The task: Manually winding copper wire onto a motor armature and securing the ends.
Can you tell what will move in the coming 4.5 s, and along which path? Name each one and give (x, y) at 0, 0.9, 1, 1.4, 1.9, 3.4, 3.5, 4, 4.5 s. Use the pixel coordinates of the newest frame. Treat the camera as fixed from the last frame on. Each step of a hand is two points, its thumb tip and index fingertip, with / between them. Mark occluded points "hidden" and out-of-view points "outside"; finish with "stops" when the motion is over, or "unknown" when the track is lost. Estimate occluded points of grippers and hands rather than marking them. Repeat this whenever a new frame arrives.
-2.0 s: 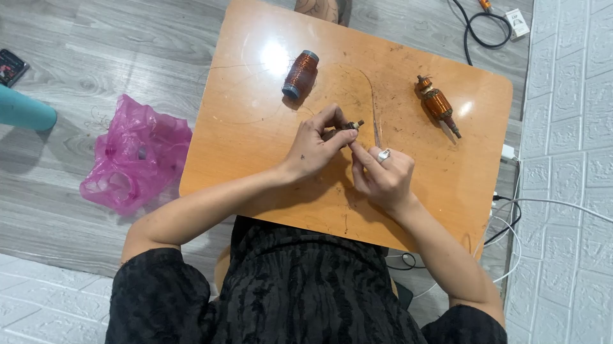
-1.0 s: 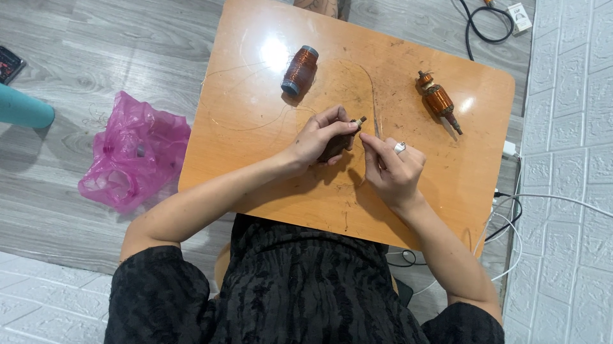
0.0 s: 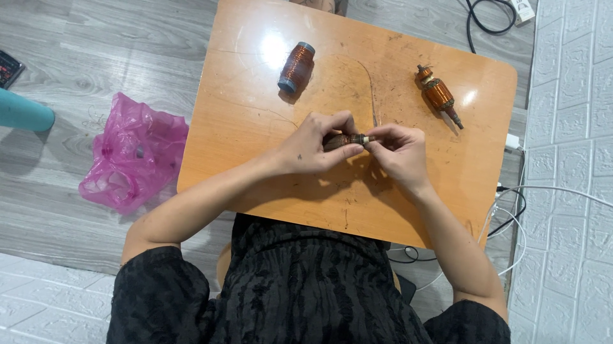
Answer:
dark brown motor armature: (340, 142) (343, 156) (345, 157) (346, 161) (344, 159) (336, 147) (342, 153) (345, 157) (342, 141)
thin copper wire strand: (251, 106) (313, 100) (316, 101) (308, 114) (297, 116) (247, 111) (258, 117) (253, 128) (262, 132)
left hand: (359, 149)/(354, 140) (355, 161)/(361, 133) (357, 163)/(361, 139) (355, 167)/(360, 151) (354, 164)/(355, 151) (351, 133)/(349, 131) (360, 150)/(358, 143) (355, 165)/(355, 146) (353, 149)/(351, 132)

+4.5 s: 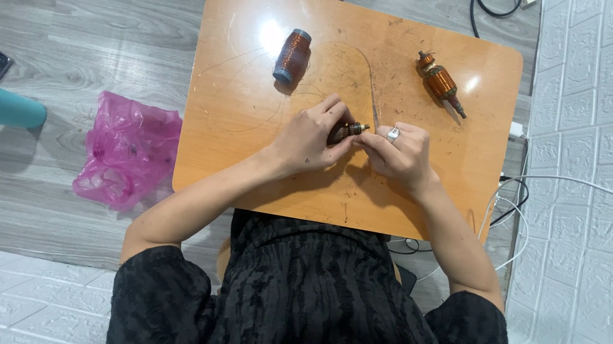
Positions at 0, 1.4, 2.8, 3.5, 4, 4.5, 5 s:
dark brown motor armature: (340, 132) (337, 124) (333, 124) (337, 136) (341, 147) (339, 147) (328, 122)
thin copper wire strand: (257, 124) (240, 99) (234, 120) (234, 119) (235, 116) (239, 118) (247, 120)
left hand: (351, 140)/(349, 123) (356, 130)/(355, 111) (337, 113)/(343, 105) (350, 122)/(355, 121) (357, 148)/(360, 116) (353, 154)/(361, 112) (339, 106)/(347, 102)
right hand: (358, 137)/(361, 137) (370, 126)/(362, 127) (371, 120)/(363, 120) (365, 121)/(365, 127) (358, 125)/(363, 125) (360, 125)/(365, 126) (368, 123)/(375, 126)

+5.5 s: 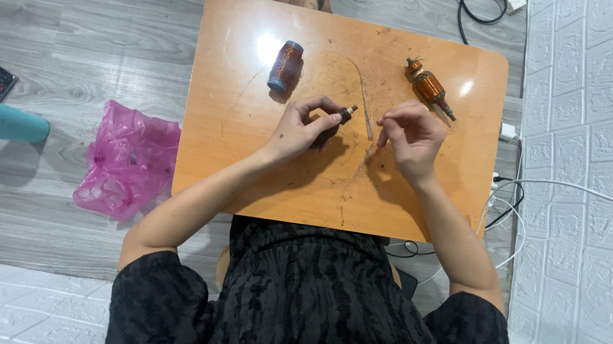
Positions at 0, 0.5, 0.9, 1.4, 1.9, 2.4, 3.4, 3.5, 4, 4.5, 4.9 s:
dark brown motor armature: (328, 129) (326, 131) (328, 126) (326, 132) (318, 111) (321, 115) (304, 99) (305, 102) (314, 109) (317, 109) (325, 98)
thin copper wire strand: (223, 129) (223, 128) (216, 123) (212, 120) (218, 123) (214, 122) (231, 121) (233, 122) (230, 132) (237, 129) (247, 123)
left hand: (336, 116)/(341, 113) (337, 117)/(344, 114) (341, 122)/(346, 116) (342, 136)/(353, 106) (351, 128)/(347, 99) (342, 130)/(342, 107) (327, 105)/(324, 79) (328, 109)/(325, 83) (333, 116)/(333, 97) (338, 122)/(337, 95) (323, 94)/(324, 70)
right hand: (384, 119)/(386, 117) (355, 125)/(358, 115) (355, 125)/(358, 121) (387, 102)/(383, 106) (395, 105)/(384, 113) (406, 96)/(398, 100) (459, 84)/(450, 89) (460, 84)/(452, 89) (413, 107)/(410, 75) (370, 114)/(361, 115) (383, 91)/(378, 84)

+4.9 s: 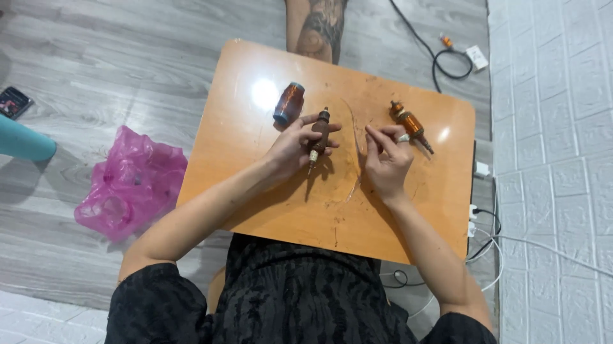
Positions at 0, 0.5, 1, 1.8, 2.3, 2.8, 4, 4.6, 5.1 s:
left hand: (317, 133)/(318, 114) (316, 113)/(328, 114) (333, 138)/(329, 115) (333, 136)/(334, 112) (341, 145)/(345, 124) (342, 144)/(342, 125) (333, 133)/(333, 132) stops
right hand: (369, 130)/(365, 125) (358, 136)/(361, 138) (353, 139)/(355, 140) (352, 143)/(354, 151) (353, 153)/(360, 167) (356, 146)/(357, 159) (348, 150)/(343, 161) (348, 145)/(341, 159) (342, 151)/(334, 167)

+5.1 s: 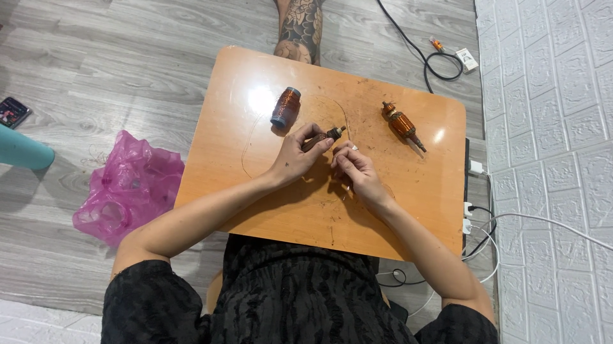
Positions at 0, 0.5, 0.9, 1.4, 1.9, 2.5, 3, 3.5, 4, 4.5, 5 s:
dark brown motor armature: (317, 142) (316, 143) (320, 146) (316, 144) (315, 145) (315, 143) (317, 146) (316, 145) (317, 148) (318, 152) (324, 170)
left hand: (331, 142)/(328, 141) (330, 140)/(327, 141) (323, 137)/(325, 141) (331, 141)/(326, 142) (330, 140)/(325, 145) (328, 142)/(326, 144) (325, 143)/(326, 145) (331, 144)/(327, 147) (333, 141)/(327, 147) (328, 142)/(326, 146) (339, 180)/(332, 164)
right hand: (337, 160)/(330, 175) (341, 158)/(335, 173) (341, 158)/(337, 174) (341, 159)/(336, 174) (340, 160)/(335, 174) (341, 161)/(335, 176) (344, 158)/(340, 173) (343, 161)/(339, 176) (335, 163)/(331, 175) (340, 162)/(336, 172) (347, 152)/(348, 156)

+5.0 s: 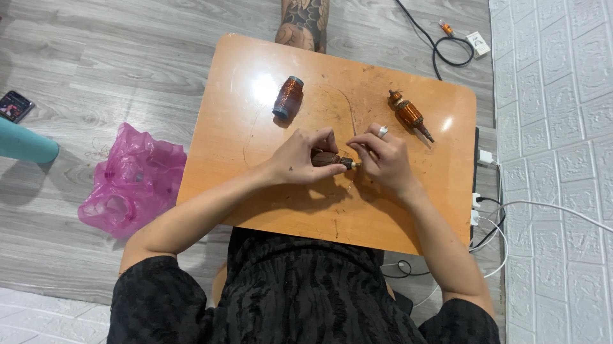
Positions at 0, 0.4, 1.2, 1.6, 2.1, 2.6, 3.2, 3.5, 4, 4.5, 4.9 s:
dark brown motor armature: (327, 160) (327, 157) (319, 138) (317, 137) (319, 142) (318, 145) (319, 146) (323, 157) (323, 157) (318, 141) (318, 139)
thin copper wire strand: (244, 148) (227, 145) (223, 147) (226, 142) (231, 138) (224, 139) (220, 135) (221, 134) (230, 122) (236, 118) (231, 114)
left hand: (342, 169)/(335, 153) (334, 164)/(333, 144) (335, 143)/(331, 131) (336, 141)/(333, 129) (339, 147)/(334, 140) (336, 151)/(328, 138) (339, 151)/(333, 138) (338, 166)/(334, 138) (329, 165)/(325, 147) (333, 145)/(329, 138) (333, 145)/(329, 134)
right hand: (351, 141)/(352, 144) (344, 151)/(345, 155) (351, 142)/(349, 148) (340, 150)/(336, 155) (330, 157)/(325, 158) (330, 164)/(332, 175) (338, 151)/(339, 163) (342, 151)/(340, 156) (338, 154)/(338, 157) (343, 152)/(339, 156) (349, 150)/(345, 152)

